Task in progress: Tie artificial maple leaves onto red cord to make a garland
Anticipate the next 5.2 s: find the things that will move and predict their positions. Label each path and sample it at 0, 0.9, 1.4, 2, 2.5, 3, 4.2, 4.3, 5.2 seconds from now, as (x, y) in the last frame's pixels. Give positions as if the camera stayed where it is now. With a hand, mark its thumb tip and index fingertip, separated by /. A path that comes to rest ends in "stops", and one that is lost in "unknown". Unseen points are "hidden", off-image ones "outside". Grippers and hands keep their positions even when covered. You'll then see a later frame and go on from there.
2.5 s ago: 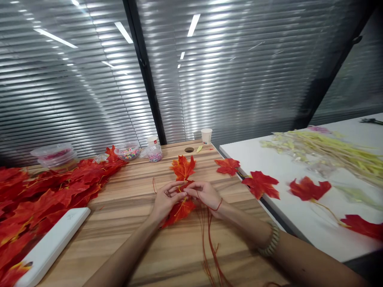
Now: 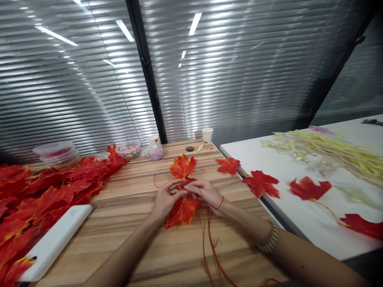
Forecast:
left hand: (188, 192)/(185, 182) (187, 193)/(183, 183) (188, 193)/(185, 184) (184, 186)/(185, 183) stops

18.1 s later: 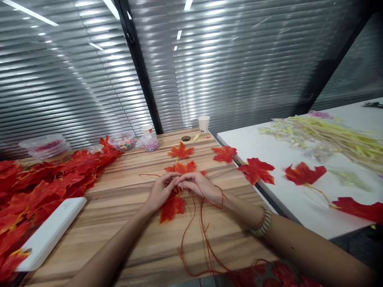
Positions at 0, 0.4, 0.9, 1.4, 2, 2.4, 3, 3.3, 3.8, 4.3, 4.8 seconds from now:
left hand: (180, 179)/(184, 177) (180, 179)/(184, 179) (180, 180)/(184, 178) (180, 180)/(184, 178) (180, 180)/(185, 178) (179, 181)/(184, 178) (179, 183)/(185, 179) (179, 183)/(185, 180) (178, 184)/(185, 181) (180, 179)/(184, 177) (175, 173)/(177, 171)

